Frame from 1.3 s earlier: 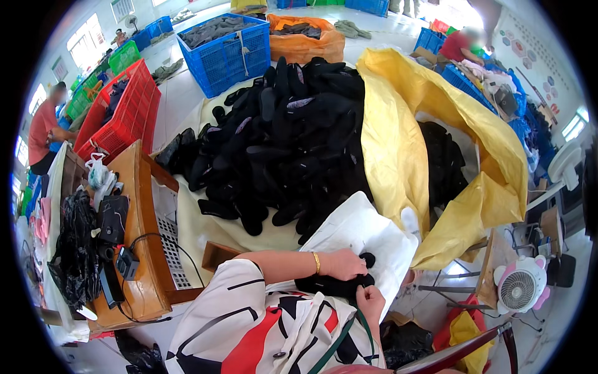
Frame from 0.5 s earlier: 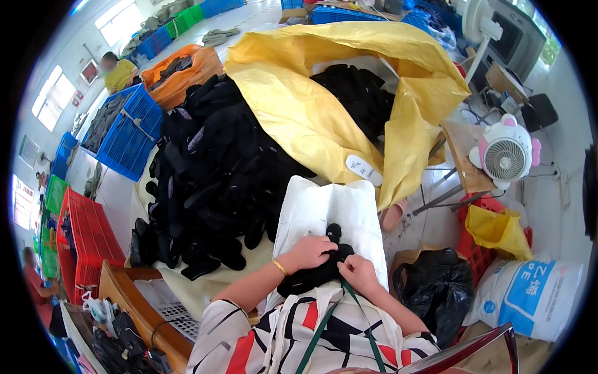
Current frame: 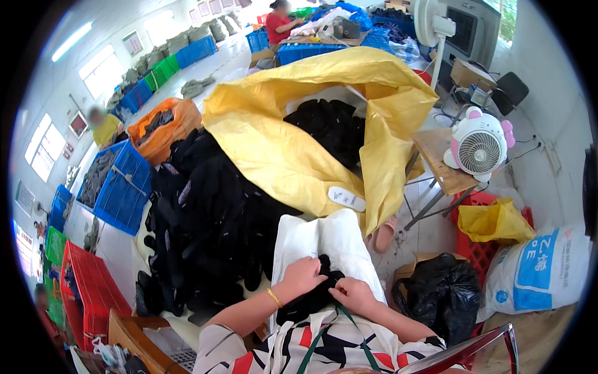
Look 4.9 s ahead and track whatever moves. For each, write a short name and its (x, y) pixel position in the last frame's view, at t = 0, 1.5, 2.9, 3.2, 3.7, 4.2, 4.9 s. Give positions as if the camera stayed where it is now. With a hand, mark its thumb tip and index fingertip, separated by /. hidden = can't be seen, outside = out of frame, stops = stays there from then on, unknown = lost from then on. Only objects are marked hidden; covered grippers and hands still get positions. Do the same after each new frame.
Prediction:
black fabric slipper: (310, 298) (307, 304) (310, 305) (312, 303) (307, 308) (317, 286) (304, 290)
metal thread snips: hidden hidden hidden hidden hidden (341, 301) (334, 289)
left hand: (326, 278)/(316, 273) (317, 279)/(314, 280) (323, 285)/(316, 281) (323, 285)/(319, 275) (330, 283)/(327, 291) (326, 305)/(320, 305) (328, 304)/(324, 306)
right hand: (332, 291)/(341, 292) (327, 281)/(330, 279) (332, 275)/(334, 275) (348, 271)/(349, 272) (333, 274)/(335, 271) (341, 312)/(348, 304) (334, 290)/(339, 286)

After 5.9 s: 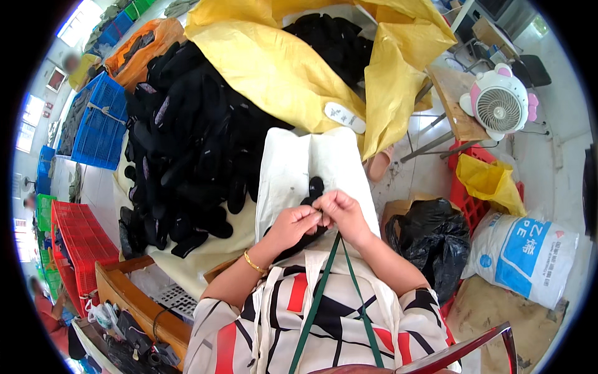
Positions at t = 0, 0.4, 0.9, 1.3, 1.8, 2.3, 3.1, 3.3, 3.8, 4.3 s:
black fabric slipper: (301, 238) (304, 235) (296, 207) (300, 208) hidden hidden hidden hidden hidden hidden
sewing needle: (345, 211) (356, 195) hidden hidden hidden hidden hidden hidden hidden hidden
left hand: (317, 216)/(318, 225) (317, 227)/(310, 225) (299, 210)/(292, 218) (304, 213)/(298, 219) (249, 191)/(253, 191) (217, 264)/(223, 270) (243, 212)/(248, 212) (251, 217)/(253, 215) (243, 213)/(249, 211) (249, 229)/(254, 239)
right hand: (325, 200)/(321, 206) (367, 188)/(363, 188) (318, 206)/(333, 210) (327, 202)/(330, 213) (365, 65)/(350, 81) (289, 158)/(291, 167) (260, 183)/(264, 188) stops

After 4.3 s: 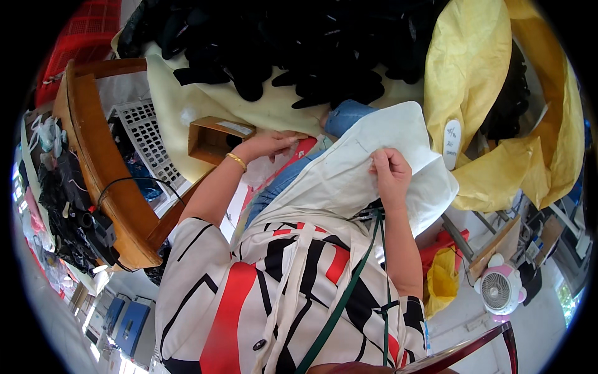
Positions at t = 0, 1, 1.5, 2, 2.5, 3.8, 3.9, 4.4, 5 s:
sewing needle: hidden (335, 157) (396, 146) (407, 137) hidden (447, 195) (447, 193) (447, 192) hidden
black sewing thread: hidden hidden hidden (381, 179) hidden (412, 170) (412, 170) (407, 168) (399, 157)
left hand: (296, 140)/(289, 151) (341, 140)/(323, 153) (376, 154)/(379, 157) (403, 148)/(395, 170) (423, 137)/(414, 158) (430, 203)/(428, 200) (429, 201)/(427, 198) (425, 194)/(423, 194) (428, 172)/(424, 175)
right hand: (377, 152)/(374, 158) (332, 177)/(336, 168) (395, 155)/(390, 159) (418, 136)/(412, 140) (397, 169)/(392, 167) (447, 199)/(439, 193) (446, 199)/(438, 193) (445, 198)/(438, 194) (435, 186)/(431, 181)

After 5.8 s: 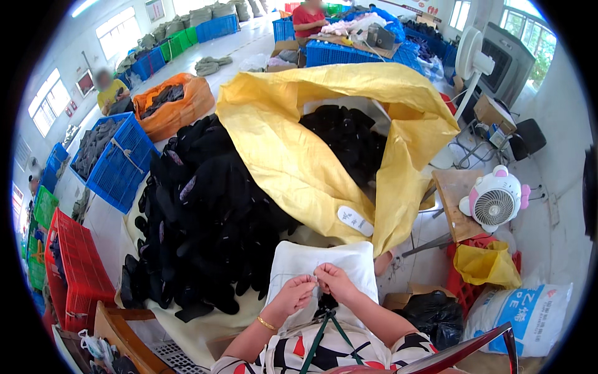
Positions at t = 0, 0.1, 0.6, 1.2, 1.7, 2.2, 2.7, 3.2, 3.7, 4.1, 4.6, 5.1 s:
sewing needle: hidden hidden (334, 266) (317, 275) hidden hidden hidden hidden (314, 266) stops
black sewing thread: (283, 276) (285, 276) (310, 275) (289, 275) (280, 275) (288, 280) (296, 286) (297, 285) (298, 283) (298, 283) (299, 282) (300, 278)
left hand: (314, 282)/(314, 284) (313, 285)/(314, 286) (292, 289)/(294, 292) (300, 278)/(305, 288) (298, 302)/(294, 296) (295, 280)/(294, 280) (287, 272)/(292, 276) (287, 271)/(291, 275) (290, 269)/(292, 274) (288, 270)/(292, 273) (296, 272)/(298, 277) (294, 270)/(297, 276)
right hand: (317, 270)/(317, 275) (316, 271)/(316, 275) (336, 252)/(334, 257) (309, 275)/(311, 277) (290, 286)/(290, 289) (301, 285)/(301, 283) (303, 290)/(303, 288) (305, 289)/(307, 287) (306, 283)/(308, 280) (302, 281)/(302, 281) (302, 280)/(305, 281) (308, 272)/(305, 275)

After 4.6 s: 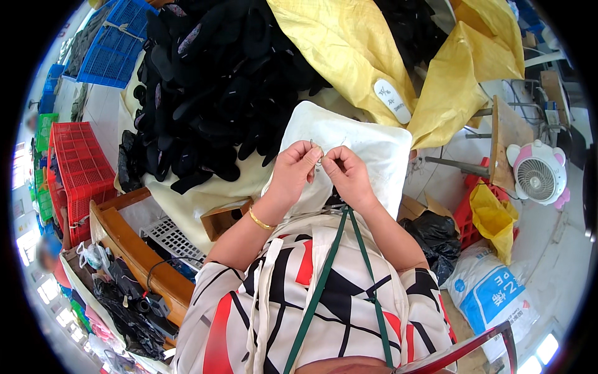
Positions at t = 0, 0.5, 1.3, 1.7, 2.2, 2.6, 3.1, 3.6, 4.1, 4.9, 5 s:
sewing needle: (342, 143) (342, 142) (282, 135) (241, 142) (173, 160) (116, 181) (166, 180) (215, 180) (209, 173) hidden hidden
black sewing thread: (319, 163) (322, 159) (297, 177) (287, 180) hidden hidden hidden hidden (179, 248) (178, 215) (190, 208)
left hand: (318, 149)/(319, 156) (316, 147)/(319, 155) (283, 136)/(284, 137) (238, 153)/(240, 157) (146, 169)/(142, 176) (121, 187)/(125, 189) (199, 182)/(203, 178) (211, 229)/(215, 226) (158, 293)/(160, 289) (184, 226)/(189, 228) (196, 217)/(200, 219)
right hand: (324, 162)/(326, 162) (335, 153)/(329, 156) (312, 210)/(316, 209) (336, 186)/(337, 184) (436, 195)/(446, 188) (346, 126)/(343, 121) (206, 191)/(213, 195) (215, 191)/(220, 192) (207, 183)/(218, 187) (121, 344)/(122, 326) (129, 360)/(127, 334)

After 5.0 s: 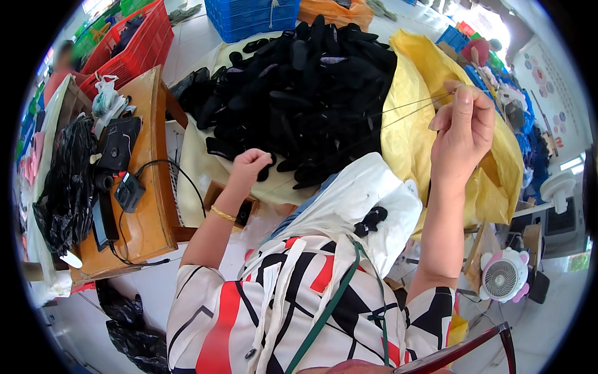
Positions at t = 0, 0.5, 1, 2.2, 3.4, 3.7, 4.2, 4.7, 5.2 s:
sewing needle: hidden hidden hidden hidden hidden hidden (368, 198) (380, 198) (380, 199)
black sewing thread: (397, 114) (399, 138) (403, 120) (409, 142) (409, 188) (392, 199) (395, 212) (364, 204) (401, 244)
left hand: (268, 155)/(269, 159) (295, 173)/(291, 179) (258, 124)/(256, 135) (290, 126)/(287, 134) (311, 148)/(310, 151) (333, 159)/(330, 161) (368, 192)/(363, 196) (346, 208)/(343, 209) (372, 204)/(371, 203)
right hand: (466, 92)/(459, 93) (478, 110)/(474, 110) (500, 118)/(493, 117) (531, 171)/(529, 167) (524, 250)/(519, 257) (491, 244)/(490, 240) (385, 232)/(387, 226) (379, 205)/(378, 208) (384, 203)/(383, 206)

